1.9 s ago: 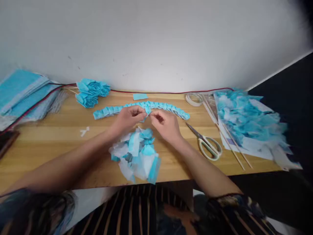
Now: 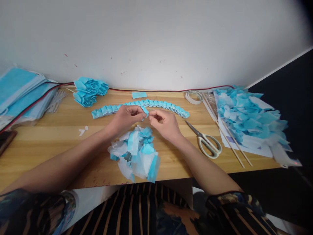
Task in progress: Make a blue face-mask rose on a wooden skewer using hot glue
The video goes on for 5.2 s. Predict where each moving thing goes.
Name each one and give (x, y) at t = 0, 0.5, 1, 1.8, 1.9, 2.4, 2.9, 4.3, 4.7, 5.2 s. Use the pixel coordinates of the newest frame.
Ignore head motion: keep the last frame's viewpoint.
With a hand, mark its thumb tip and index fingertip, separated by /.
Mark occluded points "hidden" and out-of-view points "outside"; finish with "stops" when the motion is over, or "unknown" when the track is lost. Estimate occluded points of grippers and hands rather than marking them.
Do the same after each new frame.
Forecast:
right hand: (150, 118)/(148, 119) (150, 116)/(147, 118) (150, 114)/(152, 118) (147, 117)/(154, 122) (148, 116)/(153, 122) (151, 115)/(149, 119) (150, 117)/(148, 119) stops

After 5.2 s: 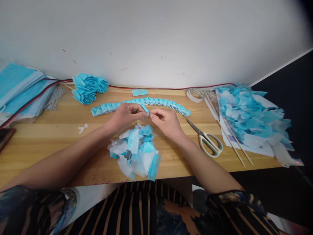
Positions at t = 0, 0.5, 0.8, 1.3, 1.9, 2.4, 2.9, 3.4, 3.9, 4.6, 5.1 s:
folded blue mask petal with white tape: (145, 110) (146, 108) (145, 109) (145, 109) (145, 109) (146, 109) (148, 106) (151, 110) (149, 112) (152, 112) (152, 115)
right hand: (151, 115)/(146, 117) (152, 114)/(148, 116) (150, 115)/(146, 118) (150, 115)/(147, 118) (150, 116)/(147, 118) (151, 115)/(146, 117) (155, 109)/(154, 98) (149, 114)/(147, 101) (148, 116)/(143, 103) (151, 114)/(146, 102) (149, 116)/(144, 104)

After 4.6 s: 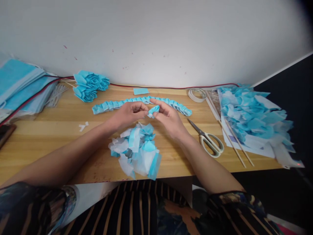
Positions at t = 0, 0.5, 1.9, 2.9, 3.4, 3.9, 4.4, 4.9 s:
folded blue mask petal with white tape: (154, 111) (153, 114) (154, 110) (154, 110) (154, 109) (154, 109) (161, 104) (159, 104)
left hand: (150, 114)/(146, 116) (149, 111)/(145, 113) (150, 112)/(147, 114) (148, 112)/(146, 114) (150, 112)/(147, 113) (147, 114)/(144, 115) (87, 110)/(87, 113) (86, 115)/(84, 118)
right hand: (152, 113)/(148, 101) (150, 115)/(145, 103) (152, 112)/(147, 101) (152, 112)/(146, 102) (152, 112)/(146, 101) (152, 110)/(148, 100) (160, 106)/(160, 98) (159, 107)/(160, 99)

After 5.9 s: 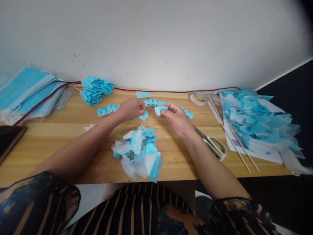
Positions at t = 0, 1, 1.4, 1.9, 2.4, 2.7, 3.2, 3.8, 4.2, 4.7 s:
folded blue mask petal with white tape: (161, 110) (154, 119) (155, 119) (155, 118) (159, 114) (159, 113) (158, 109) (157, 103) (161, 105) (154, 113)
folded blue mask petal: (143, 116) (143, 116) (143, 116) (143, 116) (154, 116) (155, 112) (153, 106) (151, 100) (155, 105) (148, 113)
left hand: (143, 110)/(142, 112) (149, 110)/(147, 111) (150, 111)/(148, 112) (149, 112)/(149, 113) (158, 112)/(154, 115) (157, 116)/(152, 117) (154, 112)/(151, 112) (151, 104)/(148, 106) (156, 106)/(152, 110) (157, 108)/(152, 107)
right hand: (160, 111)/(161, 107) (152, 123)/(152, 98) (153, 122)/(152, 99) (154, 121)/(152, 100) (155, 118)/(155, 98) (155, 118)/(154, 98) (162, 106)/(157, 98) (157, 110)/(159, 115) (161, 112)/(166, 116) (157, 117)/(159, 120)

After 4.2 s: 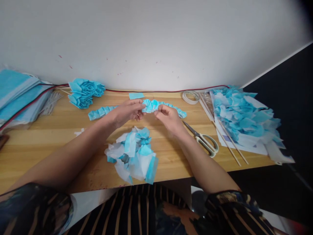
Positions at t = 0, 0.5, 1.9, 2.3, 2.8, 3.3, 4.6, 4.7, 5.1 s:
folded blue mask petal with white tape: (154, 106) (147, 114) (145, 119) stops
folded blue mask petal: (147, 106) (141, 114) (139, 120) stops
white-handled scissors: (201, 138) (201, 138) (201, 138) (201, 138) (200, 139) (200, 138) (208, 106) (206, 104) (194, 99)
thin white tape roll: (191, 97) (191, 97) (191, 97) (191, 97) (191, 97) hidden (170, 120) (170, 118) (167, 115)
left hand: (149, 107)/(144, 111) (149, 109)/(145, 108) (143, 112)/(142, 116) (142, 105)/(142, 104) (178, 105)/(176, 107) unknown
right hand: (154, 113)/(159, 116) (150, 118)/(152, 120) (188, 95)/(184, 90) (211, 138)/(203, 133) (207, 147)/(199, 136) (205, 144)/(200, 137) (194, 110)/(192, 101) (188, 109)/(193, 99) (177, 107)/(183, 92)

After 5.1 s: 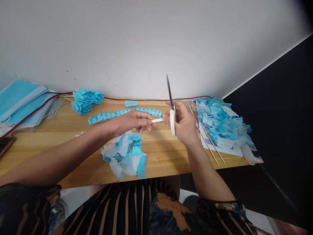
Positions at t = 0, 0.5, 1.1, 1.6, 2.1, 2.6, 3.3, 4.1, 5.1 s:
white-handled scissors: (172, 110) (176, 109) (179, 103) (183, 125) (168, 137) (167, 136) (165, 135) (165, 135) (168, 132)
thin white tape roll: (157, 121) (157, 119) (159, 116) (152, 100) (154, 103) (152, 105) (153, 107) (152, 105) (154, 109)
left hand: (154, 124)/(153, 129) (149, 121)/(147, 128) (155, 117)/(153, 122) (148, 107)/(147, 109) (148, 110)/(145, 111) (151, 106)/(144, 112) (149, 106)/(146, 114) (153, 112)/(145, 116) (151, 118)/(144, 119)
right hand: (160, 115)/(165, 104) (170, 111)/(166, 104) (170, 106)/(171, 100) (179, 130)/(168, 122) (166, 145)/(154, 135) (167, 140)/(152, 135) (164, 137)/(150, 135) (164, 139)/(151, 134) (166, 136)/(153, 132)

